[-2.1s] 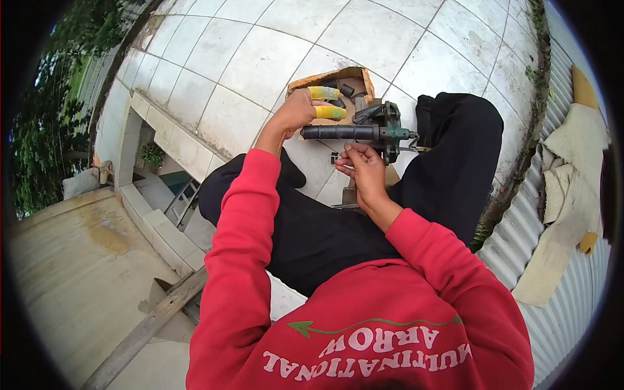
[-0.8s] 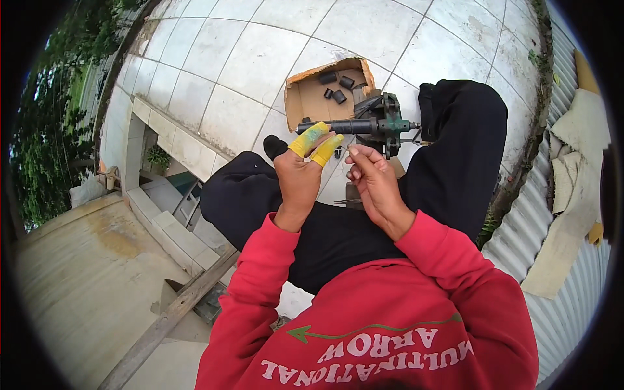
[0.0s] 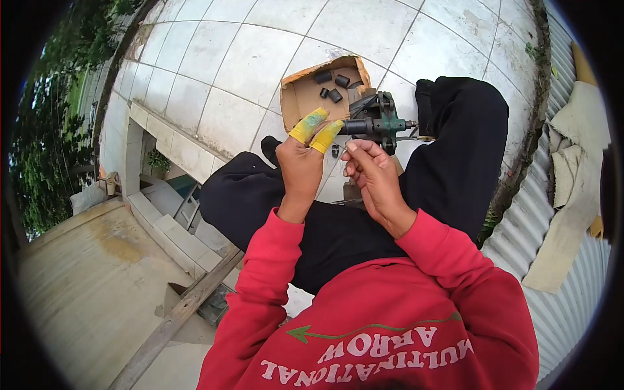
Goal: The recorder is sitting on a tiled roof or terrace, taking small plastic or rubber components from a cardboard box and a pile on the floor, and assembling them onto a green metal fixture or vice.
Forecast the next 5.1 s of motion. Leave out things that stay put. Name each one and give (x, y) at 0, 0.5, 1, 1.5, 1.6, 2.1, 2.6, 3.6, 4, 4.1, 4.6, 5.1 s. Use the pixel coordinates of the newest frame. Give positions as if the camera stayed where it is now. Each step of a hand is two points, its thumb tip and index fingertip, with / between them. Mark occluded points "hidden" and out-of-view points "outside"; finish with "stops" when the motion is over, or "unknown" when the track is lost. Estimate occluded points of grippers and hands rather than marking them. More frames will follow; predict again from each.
left hand: (333, 130)/(324, 115) (329, 134)/(319, 119) (338, 133)/(327, 115) (329, 142)/(318, 125) (329, 143)/(319, 127) (333, 154)/(329, 140) (332, 160)/(328, 143) (340, 151)/(341, 141) (339, 149)/(339, 142) (337, 149)/(338, 142) (337, 151)/(335, 142) (337, 150)/(332, 138)
right hand: (353, 146)/(349, 146) (348, 151)/(346, 153) (345, 156)/(343, 154) (346, 143)/(340, 141) (345, 148)/(340, 145) (338, 176)/(336, 171) (341, 142)/(341, 144) (356, 149)/(354, 139) (350, 152)/(347, 149) (346, 153)/(343, 151) (347, 160)/(346, 155) (348, 162)/(347, 155)

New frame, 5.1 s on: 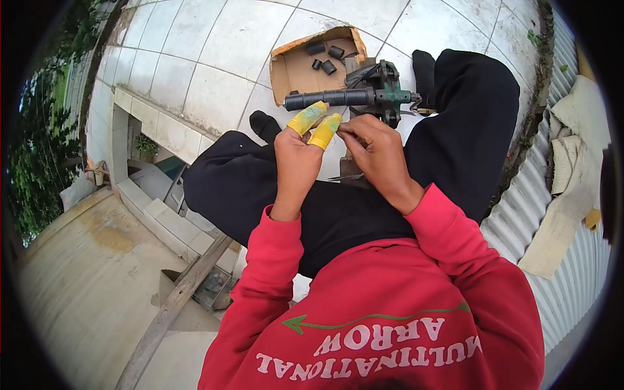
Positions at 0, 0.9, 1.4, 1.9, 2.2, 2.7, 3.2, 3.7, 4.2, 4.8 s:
left hand: (334, 123)/(328, 110) (330, 123)/(322, 109) (327, 127)/(323, 111) (328, 127)/(324, 110) (330, 123)/(324, 110) (337, 128)/(332, 108) (341, 121)/(335, 106) (342, 115)/(332, 99) (331, 100)/(326, 80) (330, 95)/(345, 74)
right hand: (346, 136)/(345, 128) (342, 124)/(337, 118) (344, 115)/(336, 114) (341, 112)/(337, 115) (345, 114)/(340, 116) (351, 112)/(353, 109) (346, 80)/(351, 76) (345, 71)/(350, 67) (356, 127)/(356, 120) (350, 132)/(349, 128)

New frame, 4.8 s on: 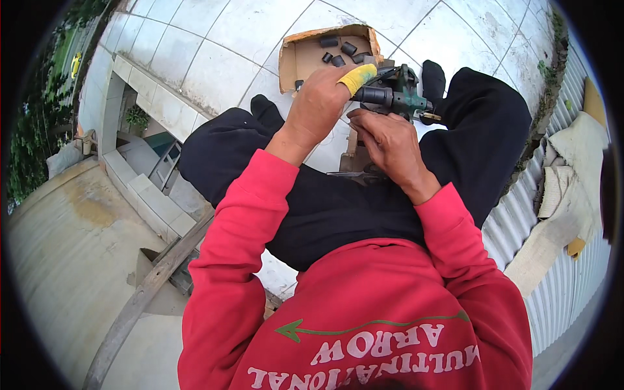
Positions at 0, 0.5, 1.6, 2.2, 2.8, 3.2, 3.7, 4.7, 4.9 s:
left hand: (344, 89)/(364, 71) (333, 95)/(345, 75) (348, 105)/(346, 96) (345, 95)/(348, 89) (351, 91)/(349, 81) (351, 96)/(348, 85) (345, 98)/(357, 78) (352, 96)/(350, 62) (354, 97)/(353, 64)
right hand: (359, 128)/(360, 125) (383, 95)/(378, 95) (348, 82)/(351, 78) (355, 99)/(342, 97) (371, 104)/(364, 103) (362, 98)/(356, 91) (370, 98)/(364, 99) (372, 103)/(373, 91) (374, 103)/(373, 94)

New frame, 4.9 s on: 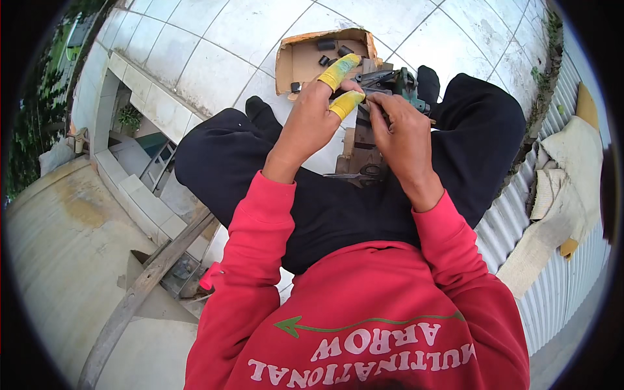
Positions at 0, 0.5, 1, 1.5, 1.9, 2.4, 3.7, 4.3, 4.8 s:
black-handled metal scissors: (357, 176) (357, 176) (357, 176) (357, 176) (357, 176) (357, 176) (359, 171) (376, 159) (384, 122)
left hand: (354, 98)/(354, 65) (355, 106)/(350, 66) (353, 96)/(348, 59) (348, 88)/(342, 73) (343, 87)/(347, 61) (331, 72)/(323, 47) (336, 122)/(345, 113) (333, 104)/(337, 95) (332, 103)/(335, 97)
right hand: (374, 105)/(374, 96) (370, 103)/(364, 107) (371, 102)/(366, 106) (367, 112)/(364, 115) (365, 118)/(362, 119) (376, 132)/(371, 120) (377, 181)/(368, 166) (395, 176)/(387, 153) (396, 150)/(397, 122)

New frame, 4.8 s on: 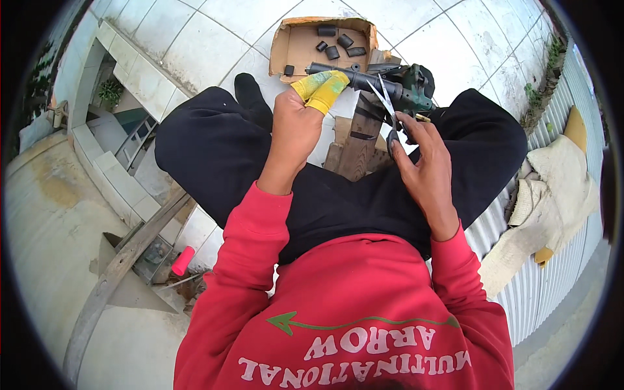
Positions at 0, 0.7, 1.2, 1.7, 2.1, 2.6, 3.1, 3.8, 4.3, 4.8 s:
black-handled metal scissors: (392, 114) (386, 107) (382, 141) (359, 165) stops
metal crank handle of the green winding machine: (422, 116) (422, 116) (422, 116) (422, 116) (422, 116) (413, 110) (416, 99) (427, 82) (441, 82) (454, 94)
left hand: (339, 87)/(341, 82) (337, 90)/(339, 84) (332, 96)/(335, 87) (357, 123)/(361, 112) (348, 123)/(354, 115) (341, 132)/(350, 123) (342, 122)/(350, 108) (348, 115)/(358, 99) stops
right hand: (397, 143)/(401, 116) (396, 135)/(396, 108) (393, 164)/(393, 141) (379, 176)/(372, 172) (417, 149)/(413, 146) (411, 116)/(412, 113) (418, 98)/(416, 97) (437, 70)/(436, 66) (458, 66)/(458, 61) (480, 92)/(480, 84)

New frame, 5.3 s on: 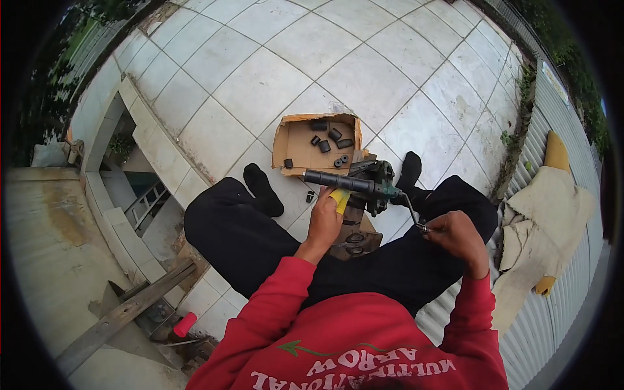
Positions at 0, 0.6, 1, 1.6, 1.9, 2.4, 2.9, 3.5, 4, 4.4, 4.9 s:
metal crank handle of the green winding machine: (412, 213) (392, 220) (394, 198) (401, 170) (409, 165) (421, 194) (404, 221) (394, 215) (400, 185) (403, 170) (415, 165)
right hand: (432, 232)/(431, 227) (397, 245)/(398, 239) (394, 210)/(396, 206) (409, 158)/(410, 154) (422, 149)/(423, 145) (442, 199)/(441, 192) (412, 252)/(413, 244) (395, 238)/(398, 235) (397, 189)/(398, 185) (407, 160)/(409, 156) (427, 149)/(428, 144)

